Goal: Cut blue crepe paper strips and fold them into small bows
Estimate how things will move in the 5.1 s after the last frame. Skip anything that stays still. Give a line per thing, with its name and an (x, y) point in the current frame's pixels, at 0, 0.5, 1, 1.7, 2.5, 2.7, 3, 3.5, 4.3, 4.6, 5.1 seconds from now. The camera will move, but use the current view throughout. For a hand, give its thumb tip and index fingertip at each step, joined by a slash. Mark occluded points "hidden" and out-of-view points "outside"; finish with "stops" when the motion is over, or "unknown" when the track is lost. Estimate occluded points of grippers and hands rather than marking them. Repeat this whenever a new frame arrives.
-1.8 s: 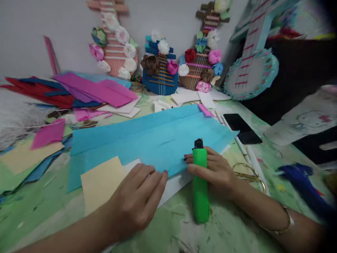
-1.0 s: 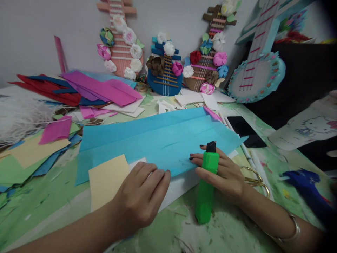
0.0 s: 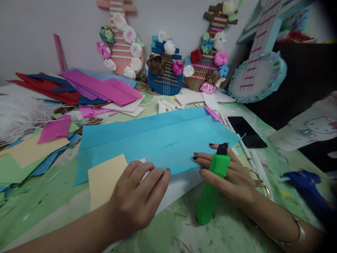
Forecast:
green utility knife: (213, 184) (216, 183) (219, 184) (214, 172) (199, 168) (200, 168) (199, 168) (216, 146) (213, 134) stops
gold scissors: (259, 182) (259, 182) (259, 182) (259, 182) (259, 182) (259, 182) (259, 182) (259, 182) (259, 182) (249, 195) hidden
left hand: (161, 178)/(169, 173) (160, 173)/(171, 164) (157, 172)/(163, 171) (179, 208)/(187, 177) (179, 219)/(186, 176) (179, 219)/(186, 176) (179, 219)/(187, 176) (179, 206)/(185, 180) (171, 189)/(183, 180) (159, 179)/(179, 173) (163, 182)/(178, 178)
right hand: (203, 171)/(196, 172) (207, 171)/(201, 175) (197, 177)/(198, 166) (202, 163)/(198, 154) (191, 165)/(190, 158) (194, 165)/(189, 158) (196, 165)/(189, 159) (222, 146)/(213, 134) (251, 173)/(240, 168) (262, 191)/(245, 184) (272, 252)/(264, 223)

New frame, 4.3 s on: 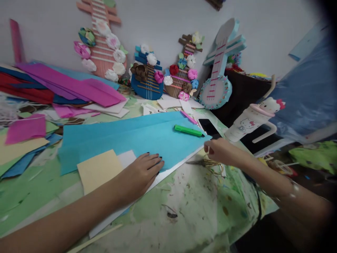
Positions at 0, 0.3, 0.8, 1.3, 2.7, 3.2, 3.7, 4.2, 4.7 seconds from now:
gold scissors: (209, 164) (207, 163) (214, 178) (202, 188) (192, 180) (192, 180) (192, 181) (195, 181) (210, 176)
left hand: (158, 172)/(167, 165) (148, 166)/(163, 160) (152, 167)/(163, 163) (158, 173)/(164, 171) (156, 178)/(163, 172) (155, 178)/(163, 172) (156, 177)/(164, 172) (156, 177)/(164, 172) (158, 171)/(164, 166)
right hand: (212, 155)/(206, 154) (218, 167)/(209, 164) (219, 192)/(216, 180) (197, 180)/(205, 197) (184, 175)/(191, 186) (184, 175)/(191, 186) (184, 178)/(191, 186) (187, 176)/(194, 187) (217, 176)/(212, 174)

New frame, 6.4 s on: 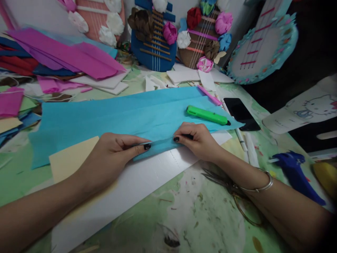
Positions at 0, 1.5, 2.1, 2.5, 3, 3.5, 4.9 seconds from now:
left hand: (147, 147)/(152, 146) (148, 145)/(151, 145) (148, 146)/(149, 144) (148, 149)/(154, 146) (153, 170)/(165, 158) (157, 184)/(167, 164) (156, 199)/(169, 166)
right hand: (174, 137)/(174, 143) (175, 136)/(175, 143) (175, 136)/(175, 142) (175, 141)/(177, 145) (187, 151)/(172, 150) (193, 152)/(173, 144) (173, 154)/(165, 132)

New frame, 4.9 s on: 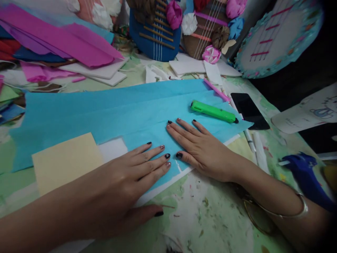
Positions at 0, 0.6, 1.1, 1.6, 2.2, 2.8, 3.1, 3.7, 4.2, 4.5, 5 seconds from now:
left hand: (157, 205)/(172, 168) (153, 205)/(173, 166) (157, 200)/(173, 160) (154, 200)/(169, 152) (153, 197)/(167, 152) (156, 195)/(164, 145) (155, 193)/(163, 145) (150, 192)/(162, 141) (150, 183)/(159, 139) (148, 184)/(159, 139) (150, 180)/(156, 138)

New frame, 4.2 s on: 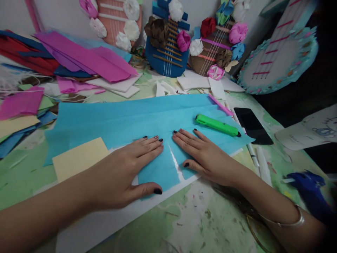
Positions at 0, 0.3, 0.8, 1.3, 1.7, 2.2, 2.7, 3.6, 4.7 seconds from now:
large light-blue crepe paper sheet: (152, 124) (151, 124) (152, 124) (152, 124) (152, 125) (149, 128) (142, 128) (149, 127) (149, 123)
left hand: (157, 189)/(166, 148) (154, 190)/(166, 148) (156, 187)/(163, 147) (156, 185)/(163, 147) (120, 115)/(140, 121) (132, 138)/(142, 138) (125, 138)/(139, 136) (119, 136)/(143, 129) (127, 137)/(143, 137)
right hand: (181, 164)/(172, 138) (181, 164)/(172, 138) (181, 165)/(173, 138) (182, 165)/(173, 139) (183, 192)/(169, 147) (178, 191)/(165, 187) (164, 129)/(161, 134) (157, 114)/(157, 116) (173, 138)/(169, 127)

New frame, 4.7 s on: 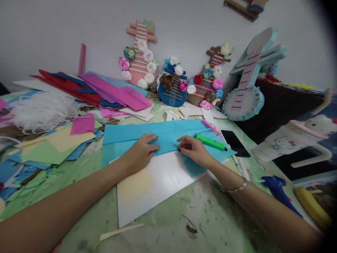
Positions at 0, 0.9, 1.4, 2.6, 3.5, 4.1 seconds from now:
left hand: (151, 148)/(160, 149) (152, 146)/(160, 143) (161, 162)/(169, 152) (158, 166)/(165, 157) (157, 171)/(167, 156) (157, 173)/(163, 160)
right hand: (181, 150)/(178, 143) (177, 145)/(179, 146) (182, 147)/(179, 148) (176, 156)/(166, 156) (177, 155)/(168, 156) (180, 155)/(175, 158)

